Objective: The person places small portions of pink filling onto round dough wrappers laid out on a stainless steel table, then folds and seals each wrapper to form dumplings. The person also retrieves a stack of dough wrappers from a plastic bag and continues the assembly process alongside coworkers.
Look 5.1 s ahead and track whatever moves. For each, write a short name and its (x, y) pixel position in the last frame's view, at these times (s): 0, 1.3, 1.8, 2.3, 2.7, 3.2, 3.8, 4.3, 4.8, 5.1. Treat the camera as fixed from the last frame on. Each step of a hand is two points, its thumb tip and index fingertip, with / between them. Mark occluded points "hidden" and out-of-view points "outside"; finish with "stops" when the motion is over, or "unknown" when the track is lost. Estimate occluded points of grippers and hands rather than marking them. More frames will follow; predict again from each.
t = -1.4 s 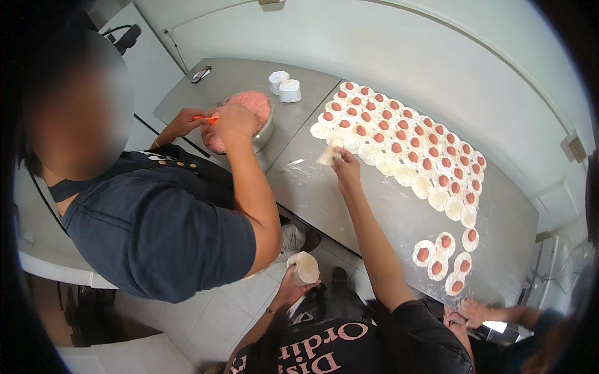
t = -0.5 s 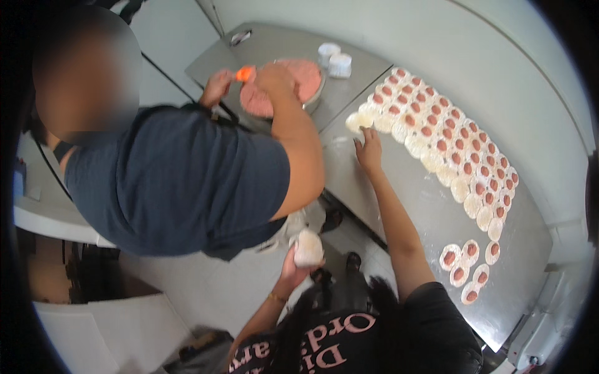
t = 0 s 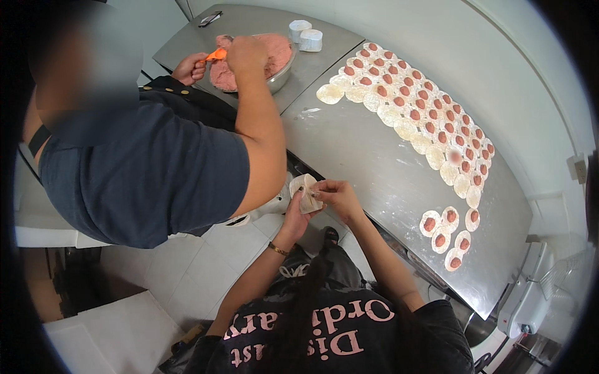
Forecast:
stack of round dough wrappers: (305, 194) (313, 195) (300, 208) (290, 220) (293, 216) (304, 201) (310, 211) (300, 225) (295, 225) (299, 213)
plain round dough wrapper: hidden (317, 196) (356, 110) (349, 103) stops
plain round dough wrapper: hidden hidden hidden hidden hidden (308, 203) (333, 206) (365, 114) stops
left hand: (300, 190)/(313, 185) (311, 193)/(318, 187) (291, 205)/(304, 200) (282, 219)/(294, 213) (283, 211)/(297, 206) (302, 200)/(308, 192) (311, 211)/(315, 203) (294, 223)/(305, 217) (288, 223)/(299, 216) (288, 207)/(303, 203)
right hand: (314, 194)/(313, 190) (326, 197)/(323, 197) (371, 114)/(362, 111) (347, 120)/(346, 112) (343, 124)/(346, 115) (315, 206)/(315, 200) (345, 196)/(341, 197) (373, 124)/(381, 113) (362, 128)/(362, 119) (345, 140)/(348, 131)

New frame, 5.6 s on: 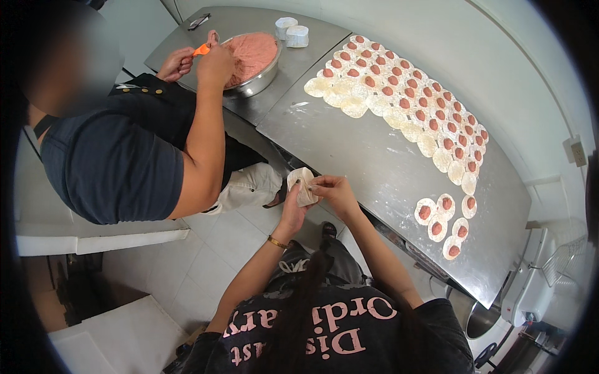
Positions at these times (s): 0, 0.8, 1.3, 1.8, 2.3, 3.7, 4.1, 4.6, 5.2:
stack of round dough wrappers: (301, 186) (284, 198) (291, 199) (294, 186) (304, 188) (302, 197) (310, 196) stops
plain round dough wrapper: (304, 187) (374, 117) (370, 118) stops
plain round dough wrapper: hidden hidden hidden (298, 188) (307, 190) (387, 131) stops
plain round dough wrapper: hidden hidden hidden hidden hidden hidden (313, 198) (375, 162) (404, 144)
left hand: (296, 183)/(307, 177) (277, 196)/(288, 187) (282, 196)/(296, 188) (290, 183)/(302, 177) (305, 189)/(307, 179) (294, 192)/(308, 188) (307, 191)/(319, 188) (301, 188)/(315, 183) (299, 190)/(314, 187)
right hand: (312, 188)/(310, 183) (382, 128)/(388, 121) (367, 132)/(368, 123) (304, 191)/(303, 183) (319, 189)/(316, 186) (389, 143)/(395, 139) (318, 200)/(320, 194) (393, 160)/(390, 157) (400, 153)/(406, 148)

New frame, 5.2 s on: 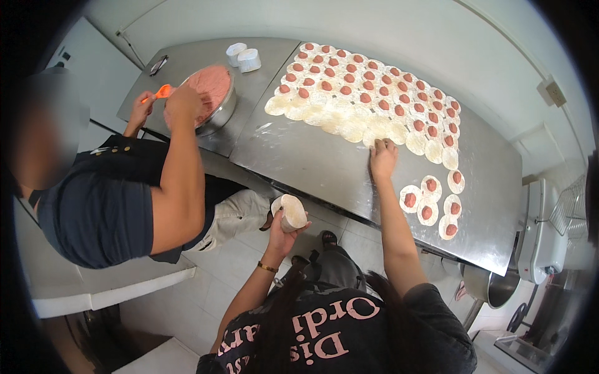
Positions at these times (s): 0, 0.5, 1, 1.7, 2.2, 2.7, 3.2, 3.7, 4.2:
stack of round dough wrappers: (289, 212) (301, 204) (321, 201) (299, 210) (306, 209) (312, 204) (318, 198) (339, 200) (323, 202)
plain round dough wrapper: hidden hidden (330, 202) (393, 147) stops
plain round dough wrapper: hidden hidden hidden hidden hidden hidden (328, 201) (346, 203) (327, 202)
left hand: (280, 209)/(294, 203) (289, 198)/(306, 194) (313, 195)/(326, 191) (288, 204)/(305, 199) (294, 201)/(312, 198) (301, 197)/(316, 193) (310, 190)/(324, 187) (337, 196)/(350, 193) (320, 199)/(330, 194)
right hand: (373, 148)/(378, 141) (318, 188)/(321, 176) (338, 195)/(335, 193) (392, 160)/(395, 151) (407, 154)/(412, 149) (344, 183)/(347, 171) (320, 201)/(325, 195) (346, 204)/(344, 202) (334, 206)/(333, 200)

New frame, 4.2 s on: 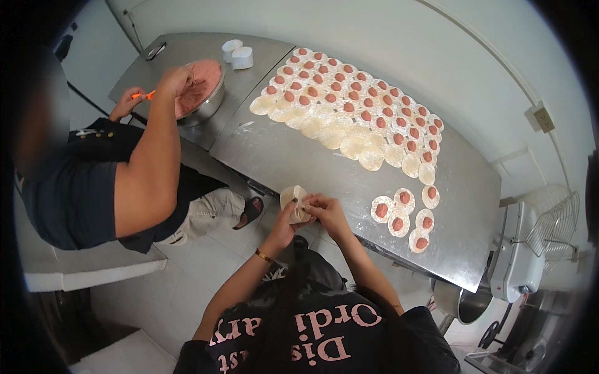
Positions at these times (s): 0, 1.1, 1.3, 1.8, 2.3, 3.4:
stack of round dough wrappers: (295, 204) (296, 205) (300, 199) (313, 201) (311, 205) (311, 234)
plain round dough wrapper: (299, 204) (387, 171) stops
plain round dough wrapper: hidden hidden (304, 200) (392, 173) (404, 176) (404, 176)
dough wrapper with pink filling: (431, 195) (431, 195) (431, 195) (431, 195) (431, 196) (443, 208)
dough wrapper with pink filling: (425, 222) (425, 222) (425, 222) (425, 222) (425, 222) (437, 237)
left hand: (292, 201)/(303, 196) (288, 201)/(301, 197) (295, 196)/(307, 194) (306, 194)/(319, 192) (302, 198)/(316, 196) (305, 227)/(319, 226)
right hand: (305, 208)/(305, 202) (343, 192)/(347, 182) (308, 208)/(309, 198) (408, 177)/(406, 174) (438, 202)/(440, 197) (422, 225)/(427, 214)

